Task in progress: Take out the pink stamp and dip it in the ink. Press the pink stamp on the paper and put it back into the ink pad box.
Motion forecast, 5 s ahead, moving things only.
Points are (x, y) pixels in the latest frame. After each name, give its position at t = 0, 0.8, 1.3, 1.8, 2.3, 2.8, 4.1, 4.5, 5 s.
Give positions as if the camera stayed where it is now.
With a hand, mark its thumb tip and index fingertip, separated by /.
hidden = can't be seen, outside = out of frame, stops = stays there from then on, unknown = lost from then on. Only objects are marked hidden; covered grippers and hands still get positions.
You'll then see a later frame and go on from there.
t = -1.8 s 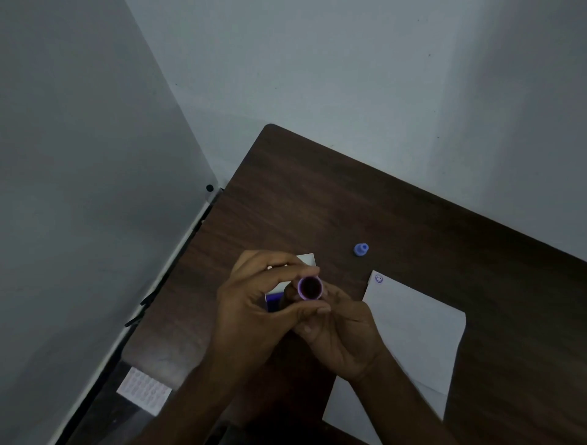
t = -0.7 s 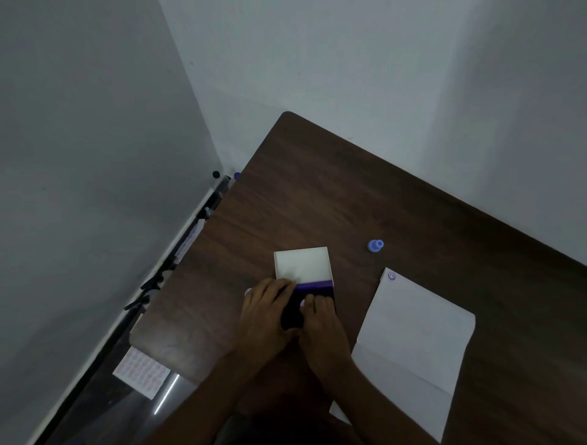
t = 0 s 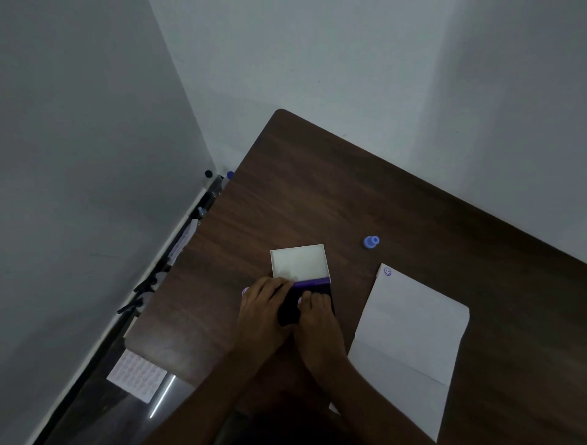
pink stamp: (300, 301) (346, 311) (436, 343) (466, 327) (442, 301) (414, 283) (399, 278) (400, 278) (395, 277)
left hand: (299, 318)/(289, 278) (337, 328)/(328, 290) (426, 362)/(414, 317) (458, 342)/(446, 306) (434, 313)/(432, 285) (351, 315)/(352, 287) (385, 273)/(371, 268) (386, 272)/(372, 266) (381, 290)/(378, 270)
right hand: (290, 321)/(301, 290) (348, 312)/(337, 314) (442, 351)/(403, 316) (481, 338)/(436, 307) (456, 311)/(439, 295) (405, 281)/(420, 290) (388, 276)/(401, 280) (389, 275)/(404, 281) (386, 271)/(396, 277)

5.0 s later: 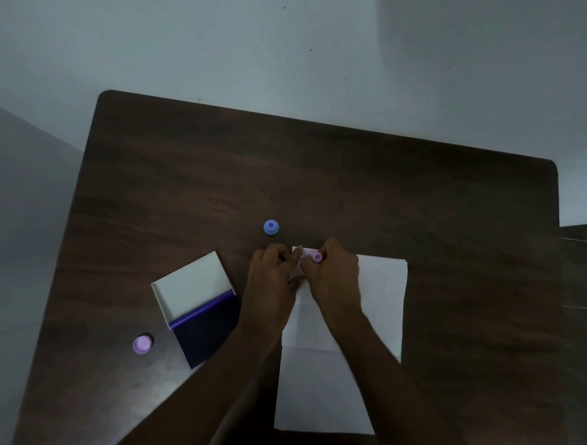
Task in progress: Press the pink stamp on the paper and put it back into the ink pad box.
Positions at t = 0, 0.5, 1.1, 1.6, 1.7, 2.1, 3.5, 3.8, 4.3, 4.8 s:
pink stamp: (315, 256) (314, 255) (320, 263) (339, 302) (331, 305) (262, 332) (138, 385) (126, 381) (119, 382) (100, 397)
pink stamp cap: (142, 344) (142, 344) (142, 344) (142, 344) (142, 344) (142, 344) (124, 354) (133, 368) (137, 358) (131, 359)
left hand: (302, 276)/(294, 253) (307, 282)/(298, 252) (310, 286)/(302, 251) (318, 287)/(293, 250) (303, 296)/(279, 265) (227, 333)/(234, 312) (122, 370)/(111, 352) (128, 396)/(112, 372) (131, 388)/(116, 357) (122, 388)/(117, 363)
right hand: (302, 252)/(316, 255) (301, 251)/(315, 252) (309, 262)/(316, 265) (331, 302)/(336, 302) (324, 305)/(328, 299) (267, 327)/(259, 316) (164, 374)/(150, 363) (154, 368)/(138, 363) (140, 366)/(134, 362) (107, 369)/(112, 394)

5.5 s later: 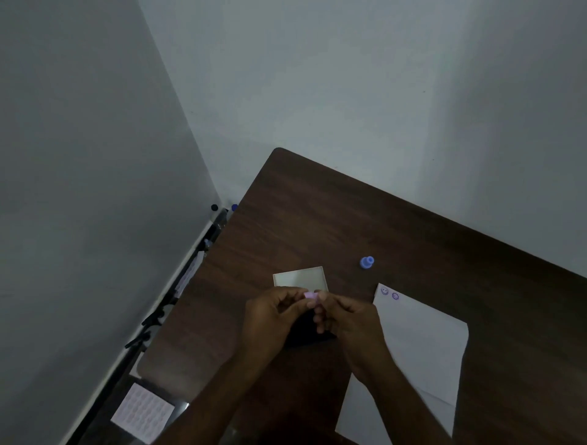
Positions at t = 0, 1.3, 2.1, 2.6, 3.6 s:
pink stamp: (313, 295) (362, 273) stops
ink pad box with hinged lid: (304, 305) (304, 305) (304, 306) (305, 304) (310, 325)
left hand: (311, 303)/(315, 295) (325, 279)/(322, 278) (266, 281)/(264, 266) (268, 278)/(264, 264) (286, 316)/(277, 308)
right hand: (318, 297)/(312, 298) (366, 268)/(361, 277) (332, 283)/(328, 272) (334, 281)/(330, 267) (339, 315)/(340, 308)

